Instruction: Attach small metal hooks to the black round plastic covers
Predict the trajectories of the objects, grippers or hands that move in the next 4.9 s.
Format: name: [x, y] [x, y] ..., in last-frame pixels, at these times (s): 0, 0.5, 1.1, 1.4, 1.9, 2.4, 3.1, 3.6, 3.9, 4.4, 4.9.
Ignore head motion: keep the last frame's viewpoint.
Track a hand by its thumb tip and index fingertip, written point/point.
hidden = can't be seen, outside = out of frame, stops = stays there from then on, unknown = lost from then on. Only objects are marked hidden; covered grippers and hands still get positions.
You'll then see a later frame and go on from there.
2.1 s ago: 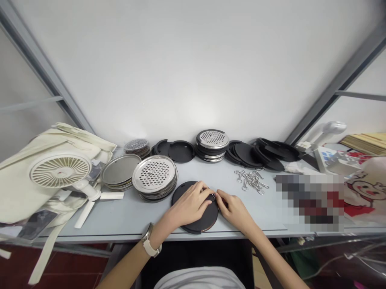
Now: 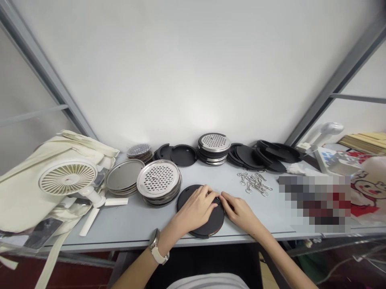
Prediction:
right hand: [221, 198]/[222, 207] [221, 200]/[226, 207] [221, 197]/[225, 205] [222, 197]/[225, 206] [221, 198]/[226, 206] [222, 198]/[226, 206] [224, 195]/[229, 204] [221, 197]/[226, 206] [222, 199]/[228, 209] [223, 203]/[231, 209] [225, 205]/[232, 210]

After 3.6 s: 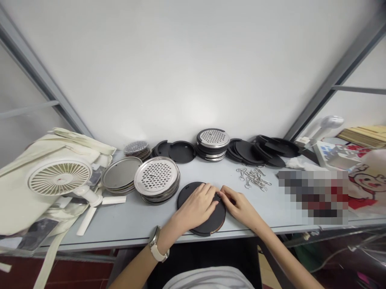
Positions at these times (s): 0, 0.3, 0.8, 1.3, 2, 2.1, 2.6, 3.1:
right hand: [220, 193]/[225, 202] [221, 195]/[227, 205] [222, 199]/[230, 205] [224, 201]/[231, 206] [220, 194]/[225, 204] stops

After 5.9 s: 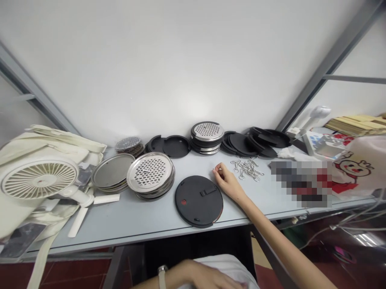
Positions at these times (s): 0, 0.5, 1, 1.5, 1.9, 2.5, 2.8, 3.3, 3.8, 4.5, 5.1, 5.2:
small metal hook: [216, 169] [216, 171] [216, 172] [219, 177] [219, 182] [220, 181] [219, 182] [217, 180] [214, 184] stops
right hand: [214, 171]/[216, 174] [214, 173]/[215, 175] [215, 174]/[215, 176] [216, 178]/[214, 181] [216, 183]/[216, 186] [216, 181]/[216, 186] [215, 183]/[215, 185] [219, 180]/[219, 183] [216, 185]/[212, 184] stops

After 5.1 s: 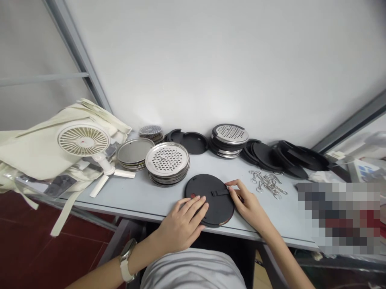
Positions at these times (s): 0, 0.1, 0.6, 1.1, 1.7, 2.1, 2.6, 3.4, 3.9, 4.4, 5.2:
left hand: [203, 225]/[209, 205] [202, 225]/[209, 205] [202, 224]/[209, 205] [201, 225]/[209, 205] [208, 212]/[214, 198] [226, 197]/[228, 189] stops

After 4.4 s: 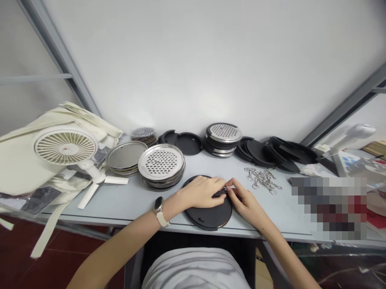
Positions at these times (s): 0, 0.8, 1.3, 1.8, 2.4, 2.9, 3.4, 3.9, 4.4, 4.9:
right hand: [226, 187]/[226, 191] [226, 188]/[227, 193] [226, 187]/[227, 192] [226, 187]/[227, 193] [226, 188]/[231, 197] [226, 188]/[236, 200] [226, 189]/[234, 202] stops

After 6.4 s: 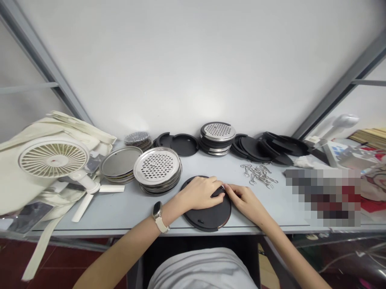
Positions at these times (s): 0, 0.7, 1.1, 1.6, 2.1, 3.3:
left hand: [224, 195]/[221, 189] [223, 195]/[223, 189] [224, 195]/[224, 188] [223, 194]/[226, 187] [224, 194]/[226, 188] [218, 188]/[223, 186]
right hand: [225, 186]/[230, 201] [225, 189]/[235, 200] [225, 190]/[234, 200] [225, 189]/[233, 200] [225, 189]/[234, 200] [246, 177]/[248, 183]

